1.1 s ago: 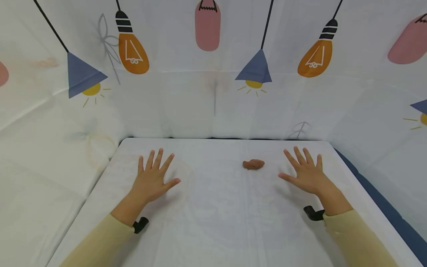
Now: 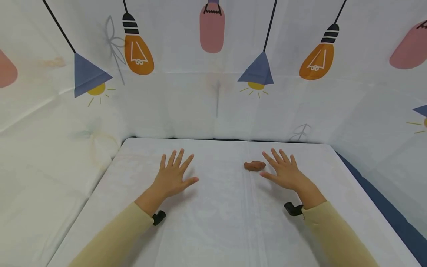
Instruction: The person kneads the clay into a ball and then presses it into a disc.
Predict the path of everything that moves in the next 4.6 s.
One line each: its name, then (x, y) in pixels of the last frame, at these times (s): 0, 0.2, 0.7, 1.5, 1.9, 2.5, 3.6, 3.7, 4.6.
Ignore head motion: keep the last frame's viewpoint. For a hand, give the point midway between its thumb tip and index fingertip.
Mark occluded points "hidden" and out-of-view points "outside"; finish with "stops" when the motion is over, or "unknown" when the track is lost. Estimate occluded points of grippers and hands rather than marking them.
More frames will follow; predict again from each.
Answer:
brown lump of clay: (255, 166) (255, 166) (255, 166) (254, 166) (253, 160) (245, 152) (225, 161) (224, 161) (224, 168)
right hand: (264, 164) (261, 165) (255, 166) (254, 168) (255, 162) (245, 154) (227, 165) (225, 166) (234, 143)

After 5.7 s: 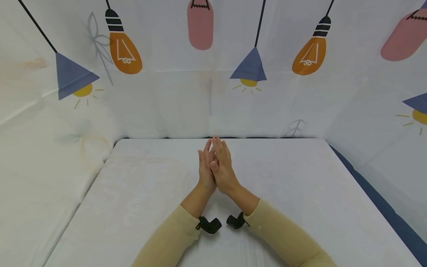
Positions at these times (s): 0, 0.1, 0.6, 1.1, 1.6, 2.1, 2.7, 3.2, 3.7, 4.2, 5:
brown lump of clay: hidden hidden (213, 174) (222, 173) (219, 172) (216, 169) (218, 173) (225, 170) (226, 169) (223, 166) (219, 169)
left hand: (204, 143) (203, 142) (198, 141) (216, 147) (213, 147) (207, 144) (211, 144) (220, 148) (220, 150) (216, 148) (209, 145)
right hand: (214, 150) (214, 151) (215, 153) (231, 138) (223, 141) (218, 147) (222, 147) (230, 141) (230, 137) (223, 144) (227, 142)

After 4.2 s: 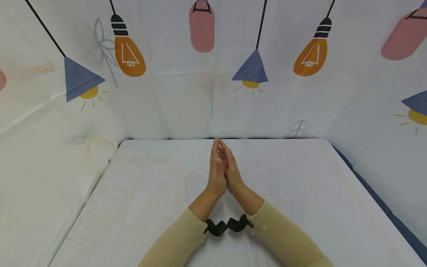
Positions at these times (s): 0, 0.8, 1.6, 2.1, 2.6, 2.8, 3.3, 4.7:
right hand: (225, 144) (228, 142) (233, 136) (223, 144) (220, 146) (222, 146) (234, 138) (221, 146)

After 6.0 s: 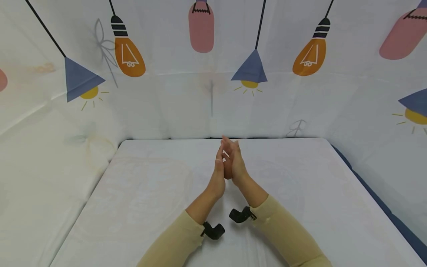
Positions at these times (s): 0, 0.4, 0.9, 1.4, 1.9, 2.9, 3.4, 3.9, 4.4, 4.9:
brown lump of clay: (228, 171) (223, 170) (217, 172) (225, 171) (228, 169) (221, 171) (226, 170) (229, 171) (223, 172) (219, 173)
left hand: (220, 150) (214, 147) (207, 146) (217, 151) (222, 152) (213, 147) (219, 151) (224, 154) (216, 149) (206, 146)
right hand: (230, 138) (222, 144) (218, 149) (231, 138) (238, 137) (223, 145) (231, 139) (235, 138) (222, 146) (219, 152)

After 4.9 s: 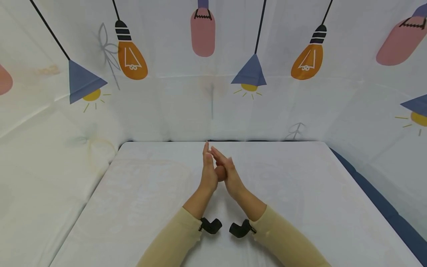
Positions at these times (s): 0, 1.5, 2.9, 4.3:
left hand: (207, 147) (219, 152) (224, 155) (221, 151)
right hand: (220, 152) (225, 148) (232, 141) (228, 142)

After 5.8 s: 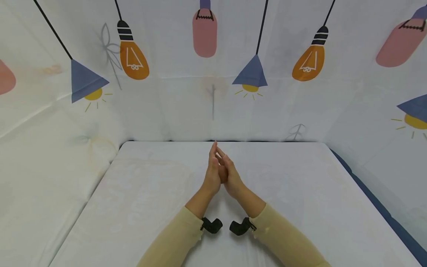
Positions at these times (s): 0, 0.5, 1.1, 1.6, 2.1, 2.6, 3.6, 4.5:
brown lump of clay: (223, 174) (225, 171) (232, 172) (224, 175) (220, 175) (226, 174) (226, 175) (221, 175)
left hand: (216, 149) (218, 151) (228, 157) (217, 151) (211, 148) (220, 154) (222, 155) (212, 151)
right hand: (221, 151) (229, 145) (235, 141) (220, 151) (220, 152) (229, 144) (227, 147) (224, 151)

